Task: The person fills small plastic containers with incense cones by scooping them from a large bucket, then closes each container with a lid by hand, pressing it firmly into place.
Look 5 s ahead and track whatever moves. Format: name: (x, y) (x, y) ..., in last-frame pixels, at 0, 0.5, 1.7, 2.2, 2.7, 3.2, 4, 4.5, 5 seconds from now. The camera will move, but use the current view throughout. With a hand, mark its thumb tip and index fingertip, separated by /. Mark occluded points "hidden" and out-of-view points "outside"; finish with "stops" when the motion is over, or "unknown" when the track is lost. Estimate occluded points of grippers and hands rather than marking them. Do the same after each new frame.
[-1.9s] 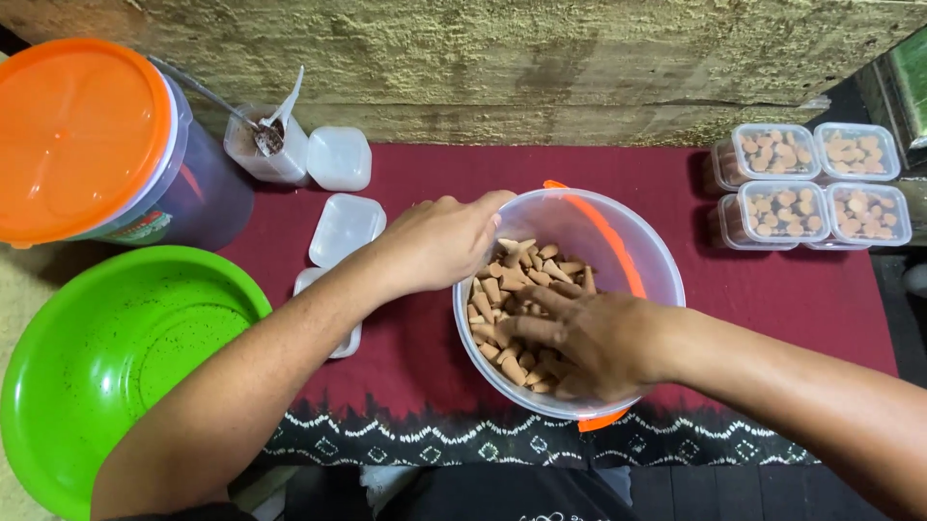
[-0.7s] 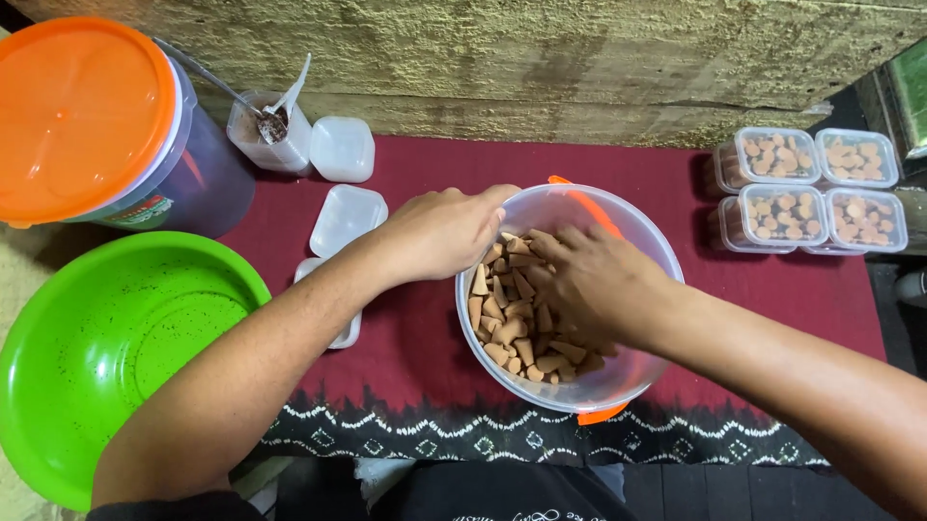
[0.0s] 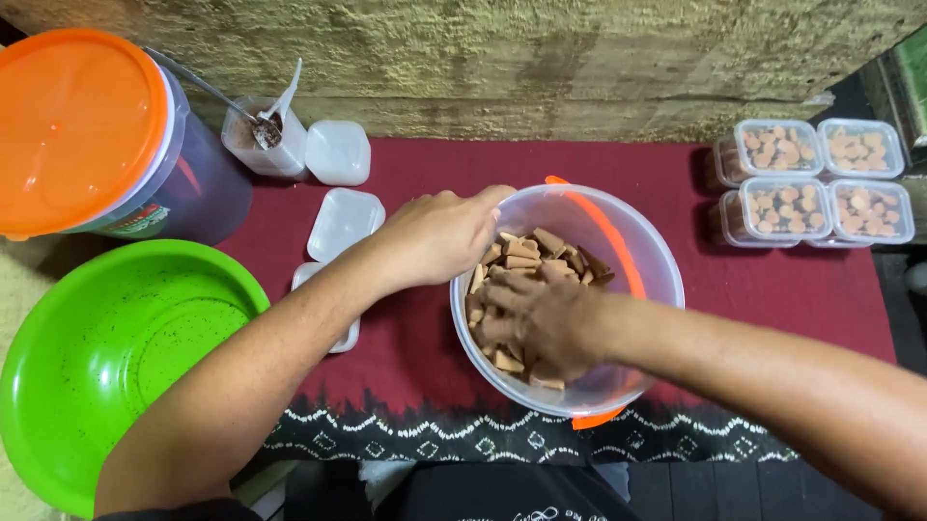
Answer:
clear bucket of incense cones with orange handle: (566, 301) (567, 303) (565, 309) (572, 314) (569, 313) (564, 308) (560, 221) (563, 218) (556, 223)
left hand: (485, 220)/(511, 199) (486, 218)/(511, 201) (493, 250)/(511, 201) (543, 283)/(566, 271) (518, 371)/(537, 347) (524, 358)/(576, 295) (529, 271)/(558, 241) (556, 286)/(556, 265) (539, 93)/(533, 97)
right hand: (534, 369)/(488, 339) (542, 367)/(504, 350) (631, 265)/(612, 198) (643, 246)/(621, 203) (655, 245)/(626, 211) (571, 185)/(579, 204) (613, 123)/(606, 136) (620, 119)/(614, 131) (601, 152)/(607, 147)

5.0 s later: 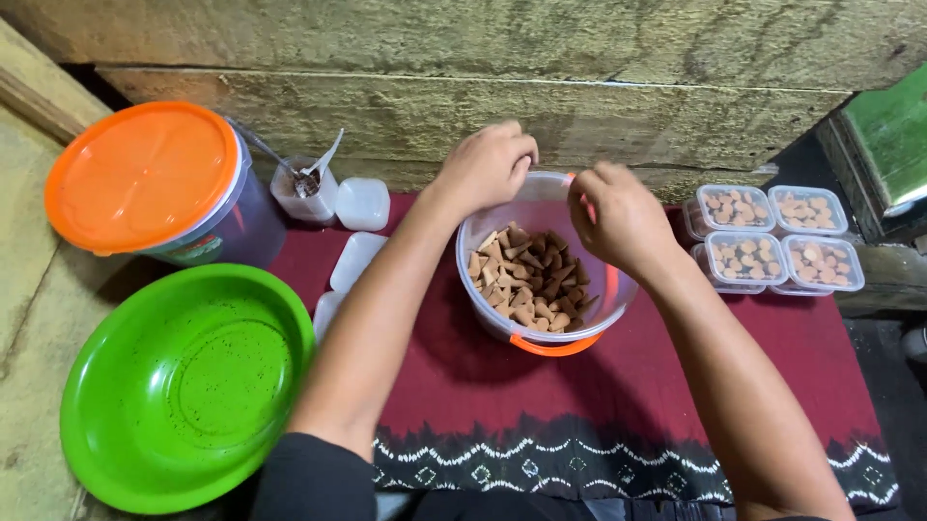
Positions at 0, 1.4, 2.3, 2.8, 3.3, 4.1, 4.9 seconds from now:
left hand: (526, 159)/(522, 163) (502, 300)/(498, 281) (511, 297)/(508, 268) (541, 283)/(528, 244) (552, 310)/(557, 270) (560, 309)/(550, 253) (508, 197)/(517, 203)
right hand: (578, 203)/(582, 199) (544, 314)/(533, 280) (544, 243)/(551, 232) (579, 193)/(583, 181) (605, 190)/(593, 175) (609, 190)/(596, 176) (582, 205)/(573, 195)

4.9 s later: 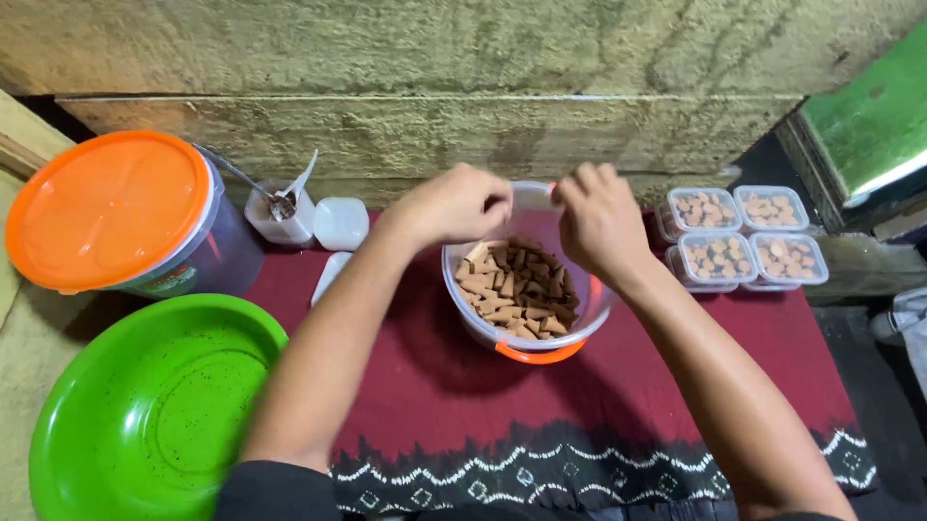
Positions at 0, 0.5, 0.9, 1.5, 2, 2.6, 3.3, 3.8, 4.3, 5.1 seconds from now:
clear bucket of incense cones with orange handle: (527, 271) (528, 268) (531, 271) (534, 273) (534, 272) (564, 260) (606, 240) (606, 240) (600, 234) (610, 250)
left hand: (500, 209)/(509, 214) (479, 189)/(498, 187) (482, 191)/(501, 189) (481, 195)/(498, 195) (485, 193)/(503, 185) (493, 235)/(491, 194) (555, 205)/(558, 164) (548, 203)/(556, 165) (538, 198)/(542, 159) (394, 402)/(385, 350)
right hand: (572, 212)/(564, 203) (503, 318)/(497, 314) (541, 288)/(524, 249) (499, 313)/(467, 274) (577, 228)/(568, 214) (654, 257)/(659, 208) (704, 242)/(711, 192) (704, 240)/(707, 193) (691, 236)/(693, 186) (553, 391)/(544, 367)

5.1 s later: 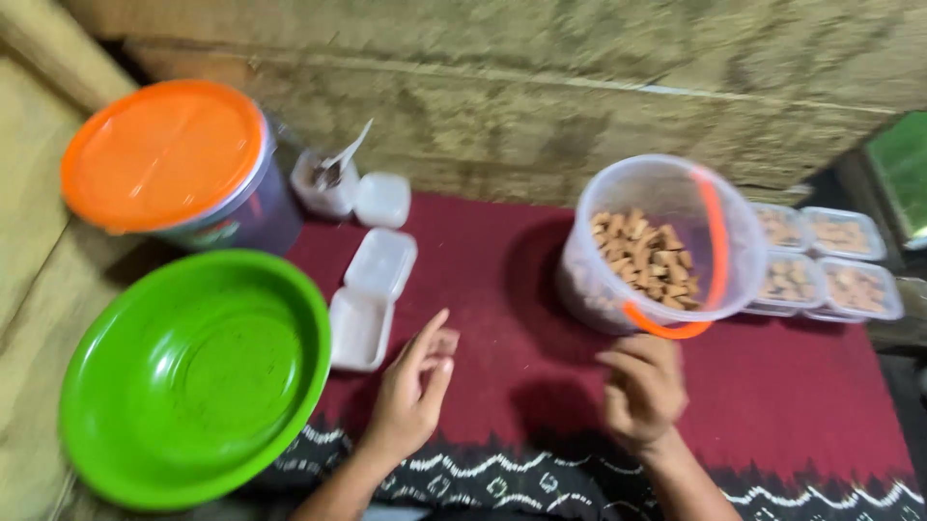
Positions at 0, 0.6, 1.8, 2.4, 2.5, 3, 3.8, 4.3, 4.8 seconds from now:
small clear rectangular plastic container: (358, 329) (358, 329) (360, 341) (374, 334) (399, 326) (522, 343) (510, 345) (513, 350) (516, 352)
left hand: (447, 369)/(446, 317) (324, 426)/(313, 394) (346, 389)/(349, 377) (348, 388)/(353, 375) (371, 387)/(368, 370) (485, 369)/(474, 293) (494, 377)/(484, 315) (492, 377)/(487, 322) (491, 380)/(488, 323)
right hand: (607, 383)/(602, 357) (390, 340)/(371, 330) (373, 311)/(373, 307) (389, 300)/(390, 292) (426, 302)/(424, 294) (555, 359)/(563, 335) (529, 373)/(543, 317) (530, 371)/(541, 325) (532, 371)/(544, 327)

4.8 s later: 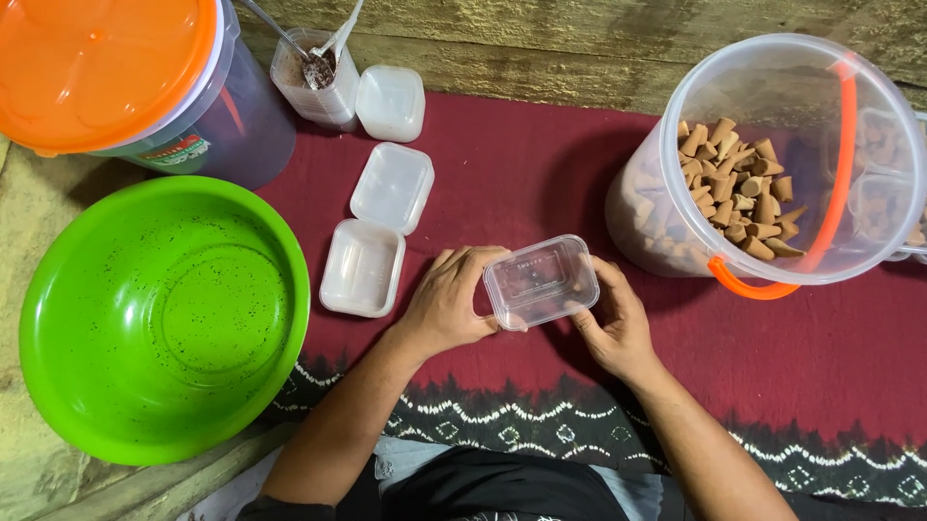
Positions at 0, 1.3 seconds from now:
left hand: (509, 319)/(509, 255) (535, 332)/(517, 254)
right hand: (559, 308)/(576, 258) (611, 280)/(580, 265)

